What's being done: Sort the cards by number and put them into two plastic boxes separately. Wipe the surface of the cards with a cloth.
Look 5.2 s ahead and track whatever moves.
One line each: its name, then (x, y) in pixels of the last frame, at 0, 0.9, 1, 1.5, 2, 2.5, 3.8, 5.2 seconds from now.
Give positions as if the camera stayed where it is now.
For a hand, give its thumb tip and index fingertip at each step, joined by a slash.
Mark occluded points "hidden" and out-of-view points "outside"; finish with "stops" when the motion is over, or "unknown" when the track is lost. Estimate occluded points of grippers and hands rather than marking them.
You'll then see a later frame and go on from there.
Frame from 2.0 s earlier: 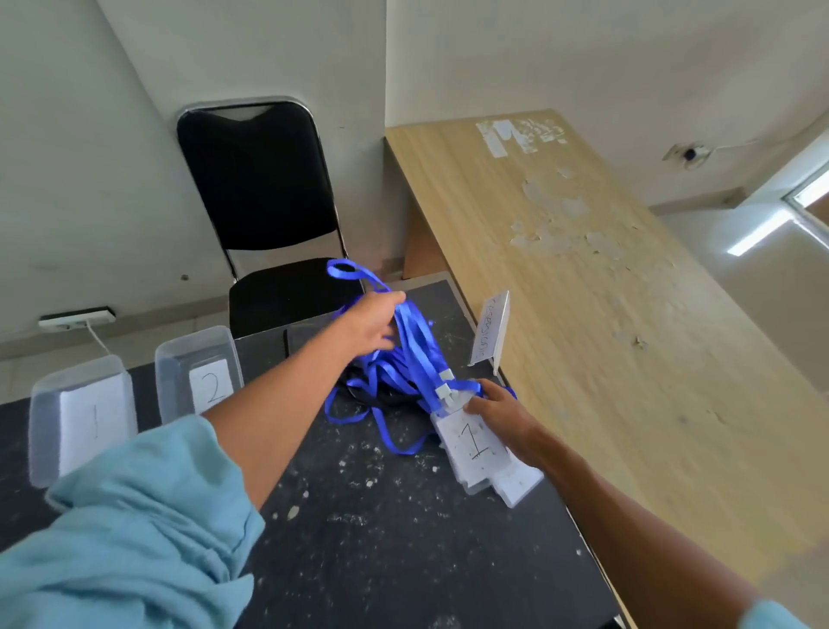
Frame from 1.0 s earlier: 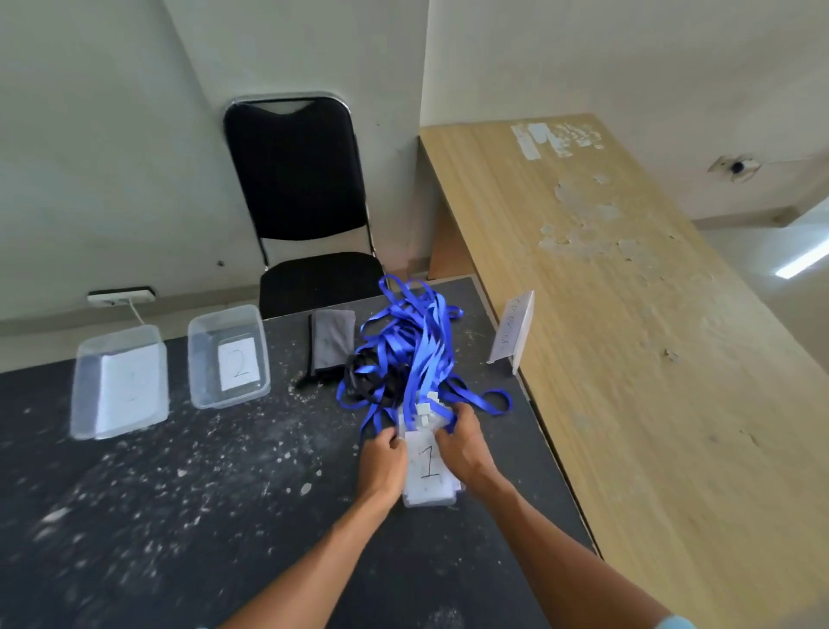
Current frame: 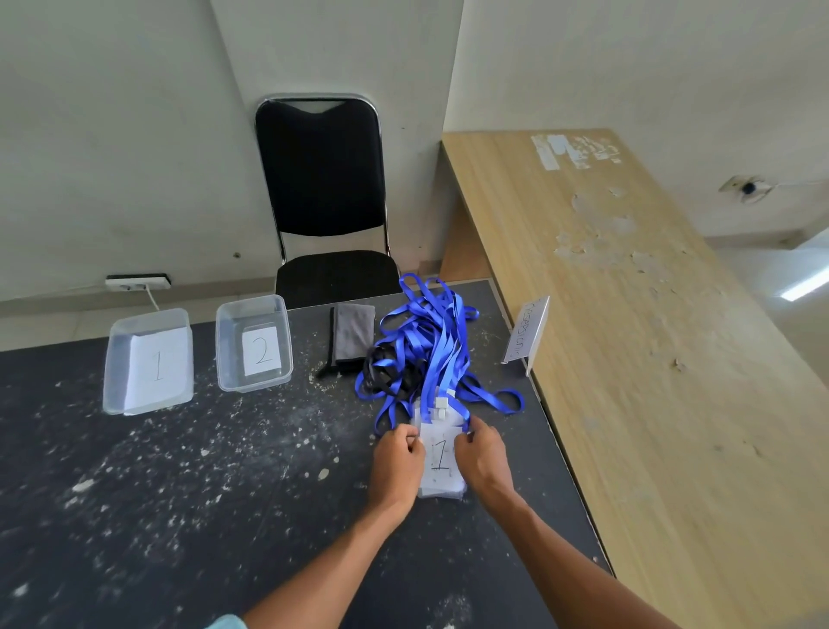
badge card marked 1 with blue lanyard: (440, 458) (362, 435) (351, 433) (329, 427) (333, 430) (346, 434) (324, 472) (327, 481)
dark gray cloth: (351, 336) (351, 336) (351, 336) (350, 333) (368, 258) (344, 377) (324, 488) (331, 523)
left hand: (416, 438)/(418, 431) (337, 417)/(343, 419) (326, 417)/(331, 418) (303, 416)/(309, 417) (305, 417)/(315, 417) (317, 421)/(331, 412) (301, 469)/(305, 453) (295, 472)/(299, 461)
right hand: (468, 436)/(457, 430) (404, 361)/(402, 363) (385, 351)/(380, 350) (346, 334)/(377, 324) (365, 265)/(381, 256) (361, 386)/(349, 364) (348, 498)/(320, 474) (349, 520)/(318, 502)

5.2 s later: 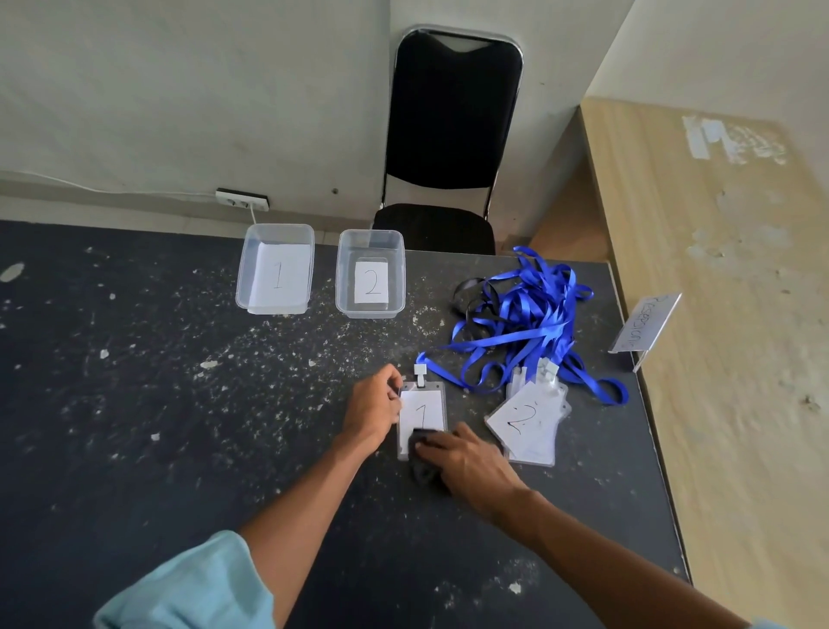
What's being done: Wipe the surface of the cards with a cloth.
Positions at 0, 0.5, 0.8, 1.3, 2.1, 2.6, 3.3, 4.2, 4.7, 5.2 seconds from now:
badge card marked 1 with blue lanyard: (421, 419) (415, 435) (424, 426) (425, 429) (417, 427) (422, 431) (425, 435) (427, 424) (436, 405) (426, 404)
dark gray cloth: (425, 458) (412, 415) (418, 473) (430, 487) (427, 436) (447, 446) (437, 412) (430, 470) (474, 485) (474, 485)
left hand: (392, 403)/(399, 393) (390, 409)/(403, 392) (392, 406)/(404, 393) (393, 407)/(404, 393) (391, 407)/(404, 395) (432, 378)/(403, 356) (411, 397)/(411, 384) (411, 390)/(417, 383) (433, 361)/(438, 360) (409, 360)/(450, 330)
right hand: (443, 459)/(415, 435) (432, 432)/(408, 401) (440, 473)/(406, 464) (443, 486)/(420, 479) (445, 442)/(419, 423) (472, 451)/(438, 432) (463, 431)/(432, 396) (445, 480)/(423, 483) (422, 416)/(432, 396) (452, 391)/(446, 393)

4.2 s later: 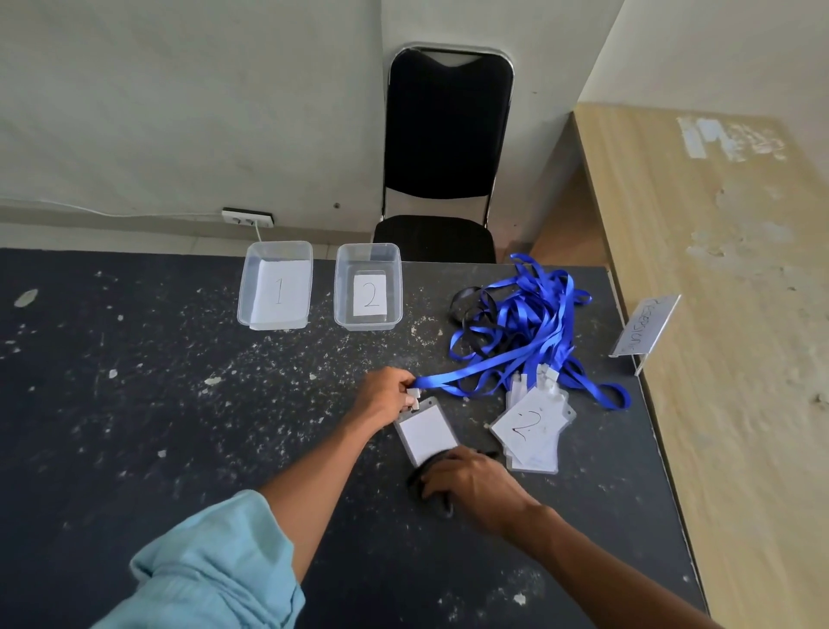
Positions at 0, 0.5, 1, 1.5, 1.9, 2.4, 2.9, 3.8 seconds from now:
badge card marked 1 with blue lanyard: (426, 434) (431, 414) (420, 413) (433, 366) (280, 386) (277, 400) stops
badge card marked 2 with blue lanyard: (528, 423) (528, 423) (528, 423) (528, 423) (528, 423) (528, 423) (535, 428) (487, 407)
dark gray cloth: (433, 480) (476, 495) stops
left hand: (410, 401)/(416, 393) (429, 371)/(435, 370) (404, 371)/(444, 340) (411, 363)/(423, 368) (266, 392)/(268, 386) (259, 398)/(243, 393) (496, 413)/(498, 410) (463, 404)/(472, 403)
right hand: (445, 490)/(423, 493) (419, 427)/(429, 406) (445, 401)/(439, 403) (466, 363)/(459, 366) (363, 408)/(356, 392) (394, 399)/(375, 392) (556, 422)/(562, 407) (506, 427)/(506, 412)

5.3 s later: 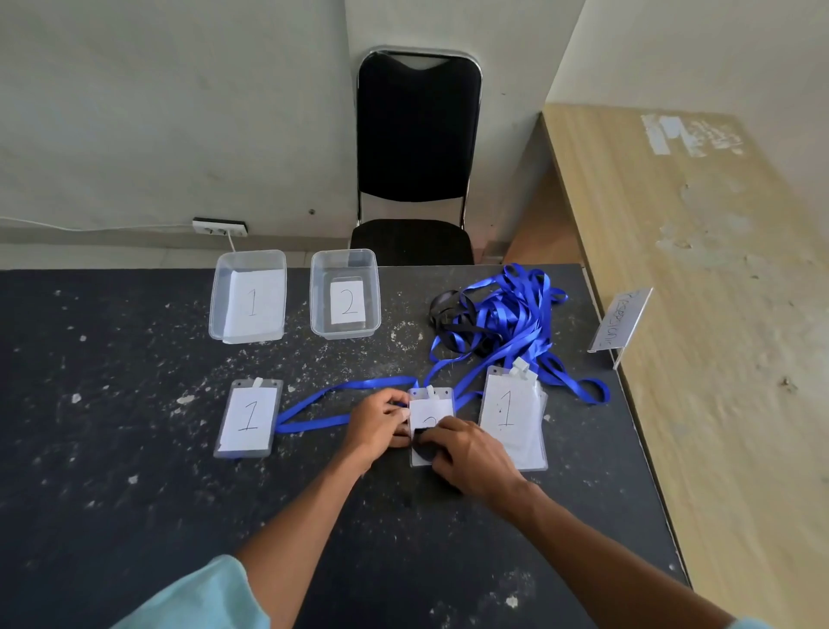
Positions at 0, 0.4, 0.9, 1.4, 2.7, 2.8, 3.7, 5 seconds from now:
badge card marked 2 with blue lanyard: (431, 423) (430, 432) (431, 431) (429, 432) (425, 445) (425, 450) (446, 461) (426, 445)
dark gray cloth: (427, 446) (427, 414) (436, 430) (432, 423) (425, 434) (421, 417) (466, 497) (426, 415)
left hand: (404, 412)/(410, 405) (404, 412)/(411, 405) (404, 414)/(410, 408) (405, 414)/(410, 407) (397, 417)/(404, 408) (395, 417)/(405, 410) (469, 413)/(426, 394) (389, 417)/(400, 414)
right hand: (434, 448)/(416, 431) (433, 418)/(415, 404) (443, 436)/(424, 424) (439, 432)/(421, 417) (433, 439)/(415, 424) (431, 422)/(413, 405) (479, 461)/(464, 435) (439, 417)/(423, 404)

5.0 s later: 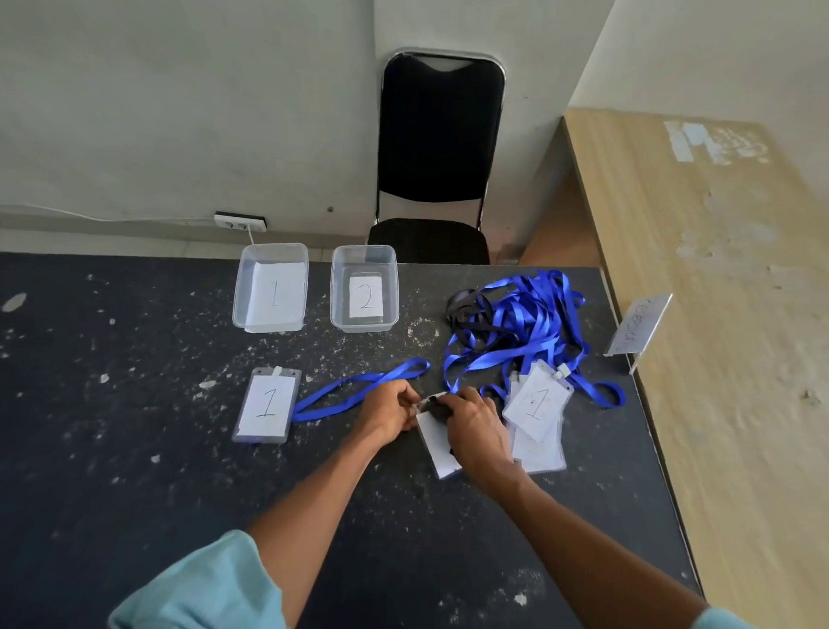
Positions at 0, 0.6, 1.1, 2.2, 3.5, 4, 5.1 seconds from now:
badge card marked 1 with blue lanyard: (267, 405) (267, 405) (267, 405) (267, 405) (255, 411) (245, 410) (245, 410)
badge card marked 2 with blue lanyard: (440, 440) (434, 437) (434, 446) (427, 447) (393, 421) (372, 402) (374, 417)
dark gray cloth: (440, 410) (427, 478) (451, 508) (430, 429) (479, 507) stops
left hand: (404, 410)/(416, 408) (405, 407)/(414, 406) (405, 406)/(416, 406) (403, 411)/(415, 409) (326, 415)/(324, 397) (350, 373)/(362, 366) (324, 389)/(329, 386)
right hand: (454, 412)/(438, 399) (433, 485)/(414, 474) (448, 499)/(426, 488) (440, 435)/(427, 422) (408, 423)/(400, 415) (411, 386)/(405, 373) (388, 400)/(386, 398)

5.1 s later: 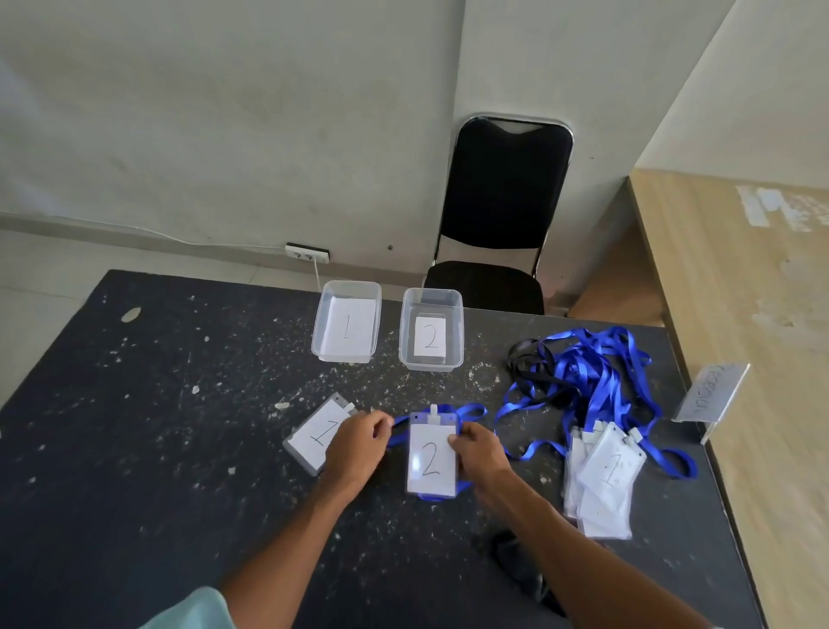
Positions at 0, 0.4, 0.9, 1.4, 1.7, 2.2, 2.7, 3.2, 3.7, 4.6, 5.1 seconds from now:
badge card marked 1 with blue lanyard: (320, 433) (307, 436) (331, 424) (323, 450) (318, 447) (331, 441) (321, 440) stops
badge card marked 2 with blue lanyard: (433, 457) (437, 451) (442, 447) (428, 447) (428, 447) (412, 446) (416, 457) (412, 450) stops
badge card marked 1 with blue lanyard: (611, 467) (611, 467) (611, 467) (611, 467) (611, 467) (611, 467) (611, 467) (616, 465) (602, 460) (525, 485) (525, 494)
dark gray cloth: (521, 567) (521, 567) (521, 567) (521, 567) (521, 567) (521, 567) (521, 567) (521, 567) (521, 567) (566, 487) (537, 476)
left hand: (391, 424)/(395, 421) (372, 427)/(370, 419) (336, 427)/(334, 409) (334, 427)/(314, 407) (324, 427)/(311, 390) (328, 419)/(316, 385) (389, 432)/(388, 421) (454, 475)/(449, 442) (527, 459)/(535, 447) (502, 461)/(513, 447) (503, 463)/(511, 454)
right hand: (450, 441)/(447, 438) (455, 433)/(454, 433) (396, 422)/(394, 412) (335, 419)/(328, 401) (345, 405)/(330, 399) (390, 457)/(440, 427) (481, 470)/(493, 451) (590, 468)/(651, 472) (573, 486)/(640, 454) (571, 500)/(572, 467) (546, 484)/(536, 462)

